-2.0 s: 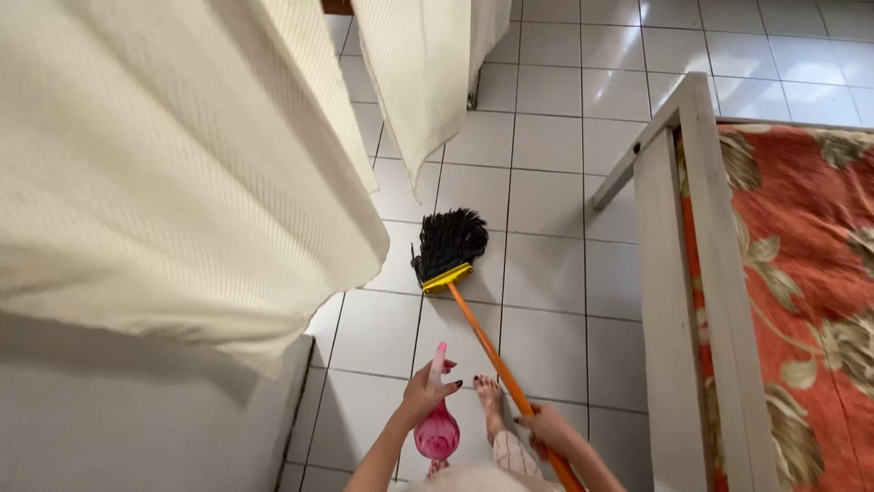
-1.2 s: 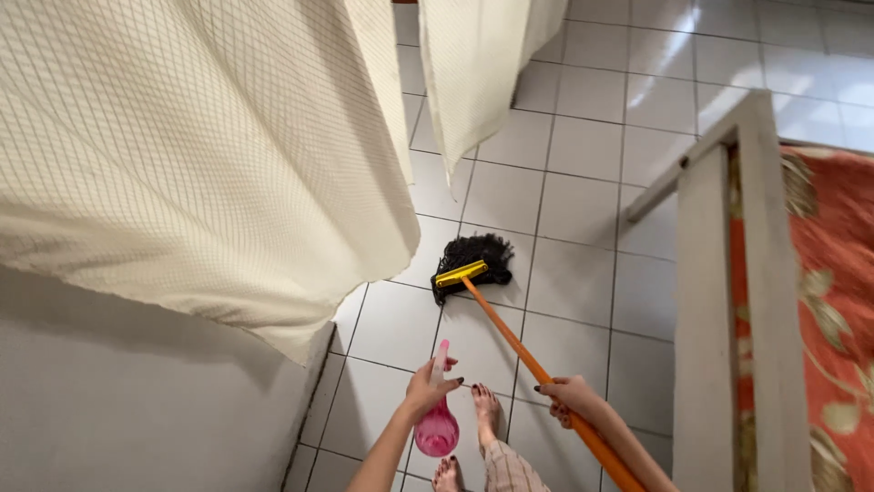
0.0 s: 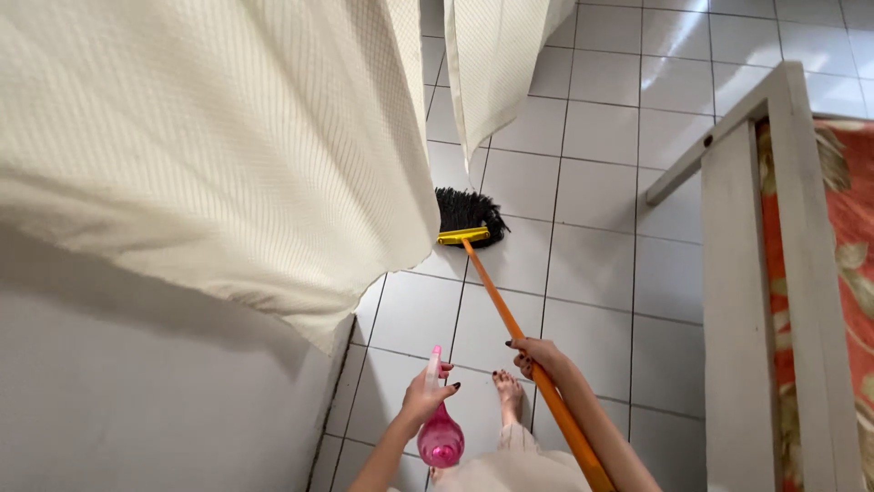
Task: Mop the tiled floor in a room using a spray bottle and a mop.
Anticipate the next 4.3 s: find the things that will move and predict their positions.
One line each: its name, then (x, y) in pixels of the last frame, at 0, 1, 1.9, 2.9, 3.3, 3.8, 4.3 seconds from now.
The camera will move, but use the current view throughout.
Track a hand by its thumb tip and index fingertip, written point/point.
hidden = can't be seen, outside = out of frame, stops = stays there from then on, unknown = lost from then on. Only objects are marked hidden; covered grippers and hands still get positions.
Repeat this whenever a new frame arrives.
string mop with orange handle: (497, 301) (563, 288) (641, 371) (580, 397) (674, 346) (716, 327) (591, 365)
pink spray bottle: (438, 425) (445, 402) (496, 350) (528, 359) (558, 330) (545, 316) (488, 328)
left hand: (455, 389)/(450, 367) (474, 376)/(470, 354) (538, 330)/(535, 315) (585, 332)/(566, 331) (592, 326)/(589, 317) (568, 331)/(567, 318) (516, 336)/(518, 323)
right hand: (510, 342)/(516, 349) (566, 328)/(573, 336) (631, 421)/(622, 427) (551, 470)/(547, 474) (655, 393)/(647, 409) (700, 345)/(687, 349) (542, 430)/(536, 431)

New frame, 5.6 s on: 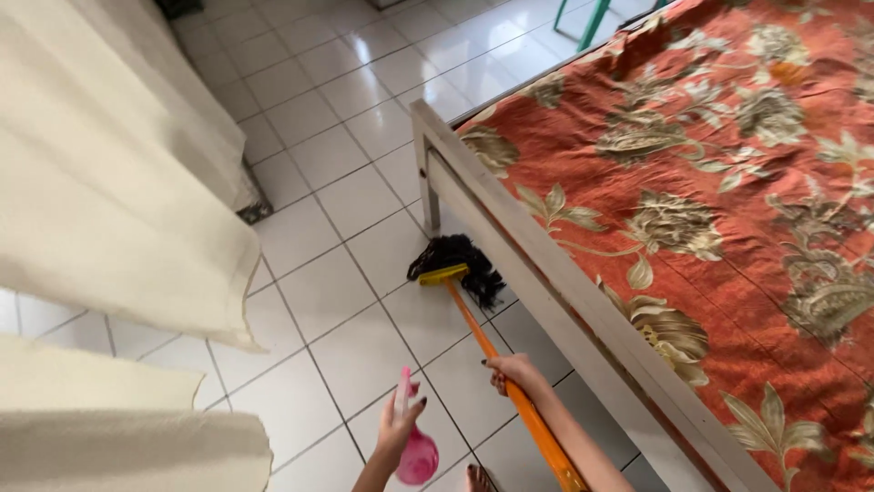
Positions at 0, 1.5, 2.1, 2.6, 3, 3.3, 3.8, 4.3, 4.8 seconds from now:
string mop with orange handle: (481, 336) outside (531, 426) outside outside outside outside (589, 449) outside
pink spray bottle: (412, 441) outside outside outside outside outside outside outside outside
left hand: (421, 404)/(412, 386) outside outside outside outside outside outside outside outside
right hand: (486, 364)/(497, 373) outside (544, 447)/(559, 458) outside outside outside outside (625, 483)/outside outside

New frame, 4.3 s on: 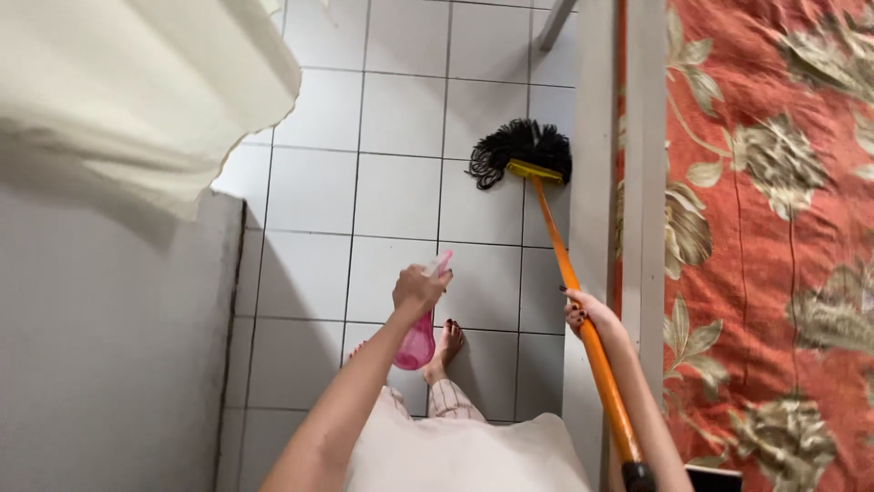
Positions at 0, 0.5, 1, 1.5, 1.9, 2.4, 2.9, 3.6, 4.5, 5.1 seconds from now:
string mop with orange handle: (560, 251) (518, 268) (427, 317) (344, 323) (275, 323) (286, 292) (307, 335) (307, 254) (300, 242) (314, 349)
pink spray bottle: (418, 328) (358, 338) (315, 347) (226, 365) (207, 359) (202, 377) (206, 381) (226, 305) (232, 344) (223, 428)
left hand: (450, 275)/(437, 286) (390, 275)/(372, 289) (342, 283)/(333, 296) (235, 298)/(238, 314) (210, 294)/(217, 307) (222, 324)/(219, 325) (203, 317)/(213, 326) (215, 250)/(217, 262) (205, 284)/(221, 303) (230, 386)/(223, 370)
right hand: (565, 288)/(574, 303) (534, 316)/(540, 325) (439, 399)/(440, 393) (355, 401)/(364, 383) (301, 385)/(310, 384) (298, 320)/(308, 317) (350, 415)/(359, 397) (350, 299)/(357, 294) (333, 275)/(341, 273) (354, 413)/(361, 402)

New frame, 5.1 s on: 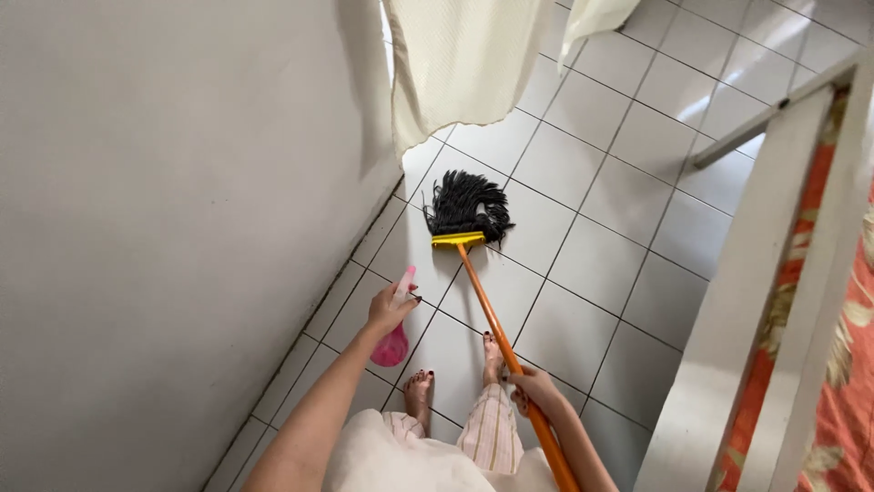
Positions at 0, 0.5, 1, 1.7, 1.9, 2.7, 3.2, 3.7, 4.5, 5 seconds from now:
string mop with orange handle: (488, 306) (488, 295) (483, 209) (488, 253) (492, 310) (517, 339) (568, 293) (537, 371) (504, 418) (625, 391)
pink spray bottle: (392, 333) (395, 327) (398, 295) (397, 290) (386, 313) (413, 322) (478, 279) (454, 314) (417, 340) (486, 338)
left hand: (418, 300)/(413, 285) (420, 297)/(416, 282) (420, 264)/(411, 249) (427, 262)/(424, 249) (420, 291)/(423, 274) (451, 313)/(455, 295) (510, 267)/(513, 250) (495, 316)/(508, 300) (460, 340)/(471, 323) (527, 341)/(536, 326)
right hand: (508, 377)/(506, 373) (499, 344)/(504, 343) (494, 248)/(497, 250) (506, 301)/(503, 305) (500, 377)/(502, 374) (504, 409)/(502, 414) (562, 329)/(560, 336) (508, 438)/(507, 441) (455, 478)/(452, 487) (592, 433)/(592, 435)

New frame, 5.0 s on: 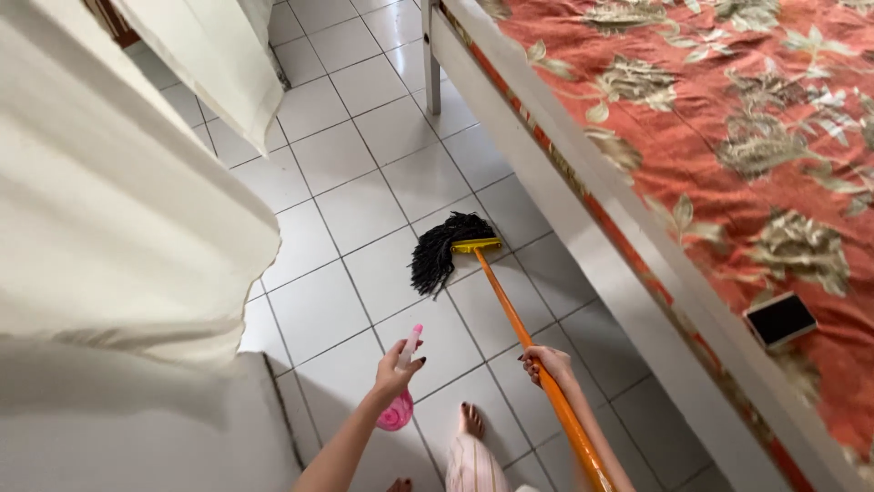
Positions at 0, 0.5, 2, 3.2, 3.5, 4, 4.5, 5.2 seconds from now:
string mop with orange handle: (508, 306) (574, 248) (517, 351) (580, 246) (573, 249) (566, 305) (538, 379) (570, 321)
pink spray bottle: (397, 396) (475, 331) (437, 360) (486, 272) (502, 282) (487, 326) (464, 398) (492, 335)
left hand: (422, 361)/(417, 342) (498, 302)/(495, 286) (478, 323)/(468, 318) (513, 229)/(495, 239) (524, 237)/(506, 248) (520, 275)/(499, 287) (503, 340)/(483, 344) (511, 273)/(491, 287)
right hand: (523, 355)/(525, 356) (580, 273)/(585, 279) (508, 386)/(503, 402) (581, 254)/(577, 270) (573, 260)/(573, 260) (568, 329)/(570, 322) (548, 429)/(550, 415) (597, 367)/(595, 350)

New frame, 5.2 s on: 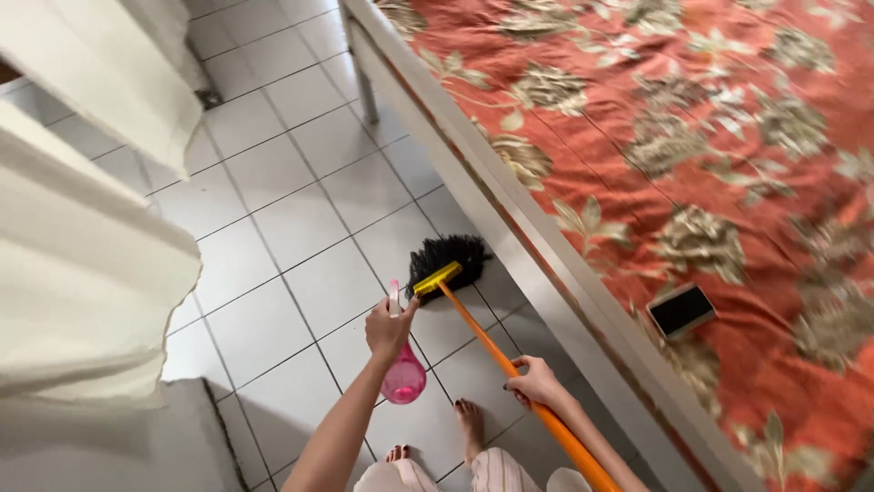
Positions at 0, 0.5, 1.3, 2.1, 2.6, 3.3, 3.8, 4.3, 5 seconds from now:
string mop with orange handle: (485, 340) (478, 260) (450, 256) (454, 428) (434, 401) (353, 309) (376, 368) (405, 430) (381, 367)
pink spray bottle: (402, 364) (409, 327) (403, 386) outside (380, 482) (355, 448) (381, 483) outside outside
left hand: (418, 300)/(402, 314) (415, 268)/(399, 284) (391, 333)/(388, 342) (391, 462)/(387, 452) (375, 426)/(368, 415) (326, 410)/(321, 408) (356, 443)/(346, 437) (377, 489)/(365, 481) (350, 452)/(334, 443)
right hand: (508, 386)/(509, 368) (507, 287)/(506, 280) (467, 277)/(468, 270) outside/(522, 470) (478, 440)/(477, 419) (371, 331)/(370, 316) (428, 395)/(422, 376) (476, 458)/(465, 435) (418, 370)/(418, 362)

